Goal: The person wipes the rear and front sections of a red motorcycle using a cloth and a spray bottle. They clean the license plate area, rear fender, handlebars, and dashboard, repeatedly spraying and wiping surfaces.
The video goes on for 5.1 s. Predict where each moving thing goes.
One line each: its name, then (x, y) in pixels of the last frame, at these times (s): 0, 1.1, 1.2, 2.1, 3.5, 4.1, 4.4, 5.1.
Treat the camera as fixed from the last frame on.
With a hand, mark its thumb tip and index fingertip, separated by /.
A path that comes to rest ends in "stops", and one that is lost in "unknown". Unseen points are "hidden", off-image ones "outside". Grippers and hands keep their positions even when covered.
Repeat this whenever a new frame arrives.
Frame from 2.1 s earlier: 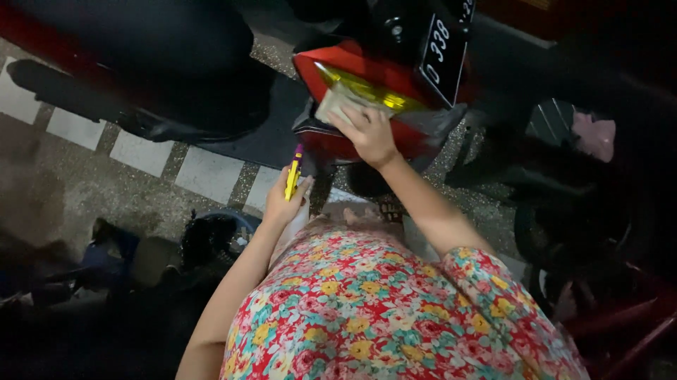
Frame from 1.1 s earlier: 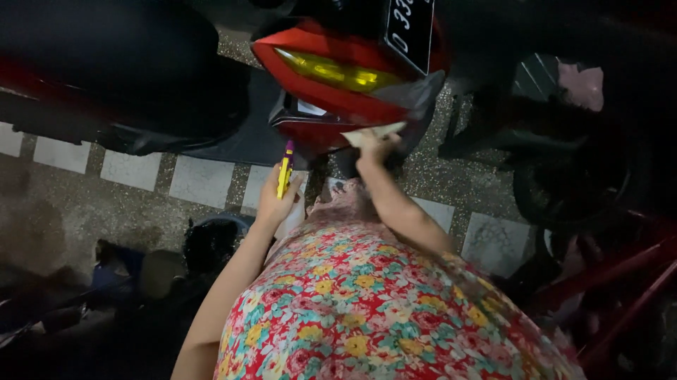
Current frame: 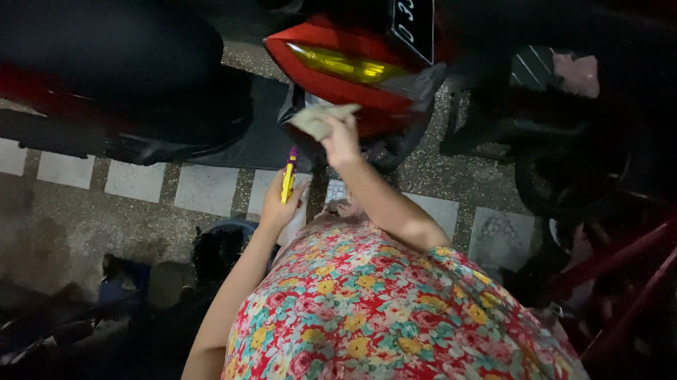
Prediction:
spray bottle with yellow and purple nozzle: (288, 190) (300, 181) (306, 179) (404, 122) (402, 128) (374, 102) (381, 106) (415, 101)
folded pale cleaning cloth: (319, 118) (365, 81) (349, 69) (447, 40) outside (422, 1) outside outside
left hand: (307, 183)/(292, 169) (328, 173)/(303, 161) (333, 170)/(308, 158) (429, 108)/(403, 105) (425, 102)/(399, 106) (398, 78)/(373, 84) (401, 78)/(375, 85) (420, 76)/(399, 81)
right hand: (328, 112)/(342, 106) (384, 103)/(361, 93) (368, 90)/(338, 82) (458, 52)/(448, 43) outside (441, 17)/(426, 6) outside outside

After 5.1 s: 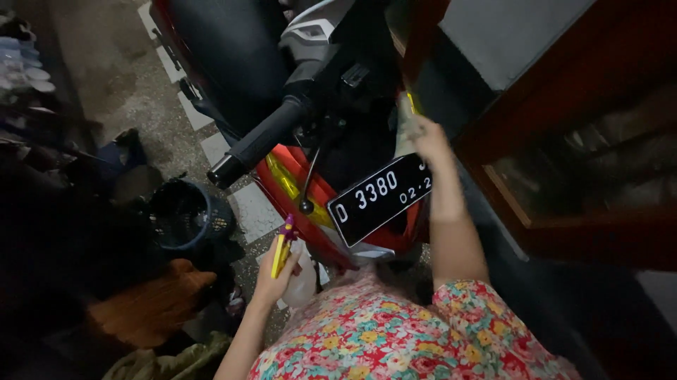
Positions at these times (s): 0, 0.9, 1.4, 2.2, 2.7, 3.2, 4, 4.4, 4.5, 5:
spray bottle with yellow and purple nozzle: (281, 261) (285, 271) (276, 295) (255, 332) (269, 309) (261, 293) (262, 331) (258, 334) (254, 334) (254, 318)
folded pale cleaning cloth: (407, 129) (371, 142) (286, 162) (319, 261) (342, 293) (305, 274) (265, 202) (309, 258) (300, 266) (274, 217)
left hand: (299, 250)/(294, 237) (303, 258)/(292, 243) (295, 277)/(286, 270) (268, 322)/(261, 313) (279, 309)/(273, 307) (269, 291)/(265, 286) (265, 323)/(263, 315) (262, 325)/(257, 318) (258, 324)/(254, 317) (258, 305)/(256, 301)
right hand: (414, 139)/(410, 119) (378, 160)/(367, 155) (303, 186)/(281, 175) (323, 278)/(312, 273) (361, 308)/(345, 297) (329, 286)/(308, 280) (284, 220)/(258, 203) (321, 271)/(308, 262) (306, 274)/(291, 266) (281, 234)/(274, 219)

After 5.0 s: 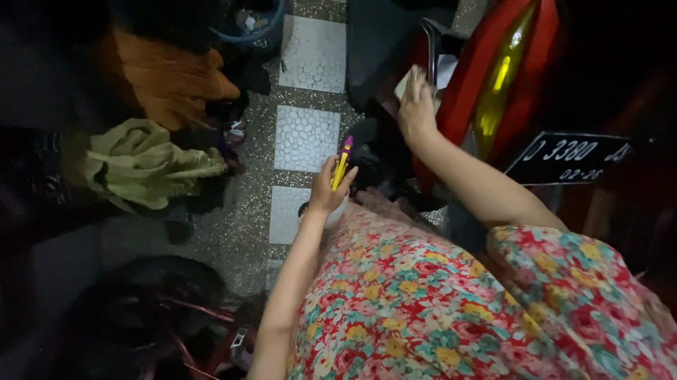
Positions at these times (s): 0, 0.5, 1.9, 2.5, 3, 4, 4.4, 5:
spray bottle with yellow and purple nozzle: (338, 177) (322, 167) (288, 179) (297, 185) (306, 194) (344, 203) (342, 204) (362, 222)
folded pale cleaning cloth: (411, 85) (419, 166) hidden (430, 141) (465, 255) (444, 209) (477, 233) (515, 203)
left hand: (355, 168)/(345, 161) (345, 163)/(337, 151) (309, 182)/(307, 169) (318, 191)/(314, 172) (329, 207)/(326, 190) (368, 216)/(361, 198) (362, 217)/(356, 201) (381, 233)/(376, 222)
right hand: (405, 110)/(408, 86) (405, 172)/(407, 164) (460, 107)/(443, 76) (424, 166)/(423, 144) (456, 250)/(461, 251) (432, 199)/(450, 209) (468, 224)/(481, 233) (500, 210)/(515, 207)

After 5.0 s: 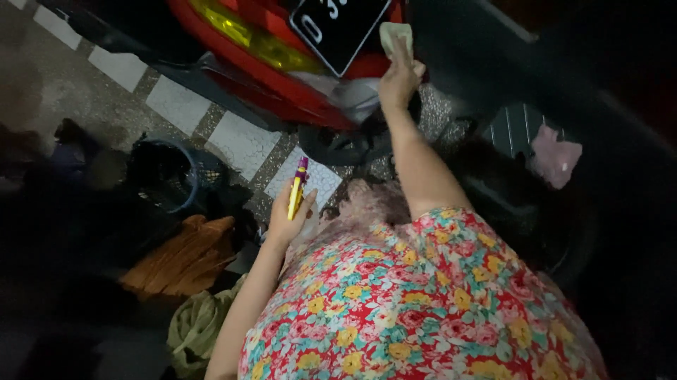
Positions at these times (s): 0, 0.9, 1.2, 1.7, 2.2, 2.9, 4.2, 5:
spray bottle with yellow and purple nozzle: (295, 203) (409, 92) (401, 101) (393, 97) (399, 88) (404, 87) (378, 96) outside
folded pale cleaning cloth: (396, 40) (419, 40) outside (436, 42) (421, 28) (437, 70) (429, 26) outside
left hand: (316, 192)/(307, 190) (433, 77)/(412, 81) (428, 78)/(392, 86) (414, 82)/(388, 73) (419, 74)/(382, 57) (425, 69)/(395, 64) (399, 78)/(383, 76) outside
right hand: (397, 58)/(399, 43) (423, 42)/(429, 28) outside (434, 46)/(441, 33) (425, 43)/(417, 20) (439, 78)/(442, 65) (424, 23)/(433, 15) outside

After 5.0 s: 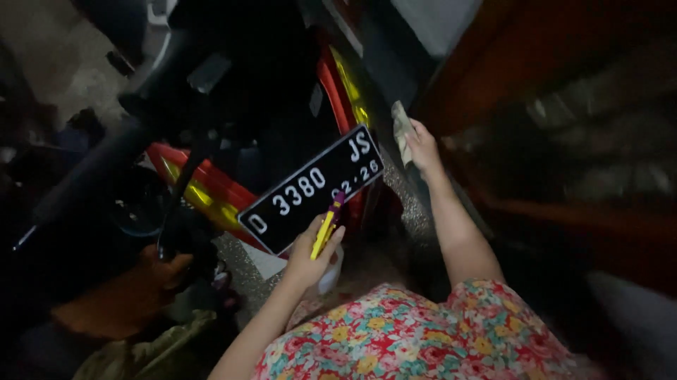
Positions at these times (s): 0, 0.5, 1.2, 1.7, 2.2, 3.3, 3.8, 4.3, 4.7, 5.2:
spray bottle with yellow and purple nozzle: (323, 242) (325, 187) (321, 201) (326, 209) (322, 219) (321, 218) (328, 214) (336, 198) (334, 200) (331, 202)
folded pale cleaning cloth: (402, 130) (385, 77) (359, 107) (337, 76) (260, 141) (329, 20) (359, 104) (363, 94) (356, 52) (380, 128)
left hand: (342, 231)/(332, 219) (342, 153)/(323, 166) (341, 177)/(309, 165) (345, 190)/(309, 176) (338, 201)/(296, 184) (336, 203)/(289, 185) (347, 199)/(298, 181) (359, 186)/(313, 169) (354, 184)/(309, 169) (348, 186)/(306, 167)
right hand: (406, 134)/(407, 120) (389, 85)/(386, 69) (380, 117)/(361, 115) (359, 83)/(345, 86) (294, 144)/(274, 152) (345, 41)/(323, 19) (375, 112)/(362, 110) (384, 120)/(369, 113) (365, 64)/(354, 39) (379, 130)/(369, 119)

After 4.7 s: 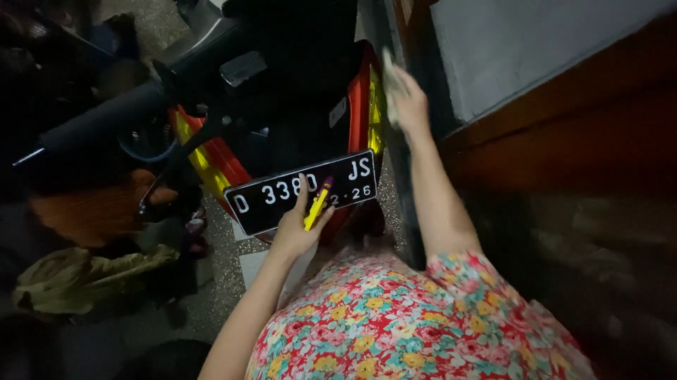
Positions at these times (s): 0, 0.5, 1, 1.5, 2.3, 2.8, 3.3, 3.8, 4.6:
spray bottle with yellow and purple nozzle: (313, 215) (310, 215) (310, 219) (308, 223) (283, 261) (264, 270) (268, 271) (261, 276) (248, 284)
folded pale cleaning cloth: (390, 82) (387, 156) (396, 69) (390, 142) (380, 242) (391, 162) (361, 232) (366, 216) (356, 220)
left hand: (336, 210)/(303, 177) (331, 208)/(301, 173) (330, 210)/(301, 176) (336, 214)/(309, 180) (311, 258)/(304, 245) (287, 265)/(283, 259) (294, 264)/(285, 264) (287, 273)/(281, 267) (271, 286)/(268, 268)
right hand: (393, 97)/(392, 70) (385, 158)/(381, 144) (397, 96)/(399, 71) (387, 162)/(392, 138) (375, 243)/(390, 231) (378, 166)/(387, 149) (358, 228)/(366, 219) (363, 221)/(371, 207) (349, 229)/(361, 212)

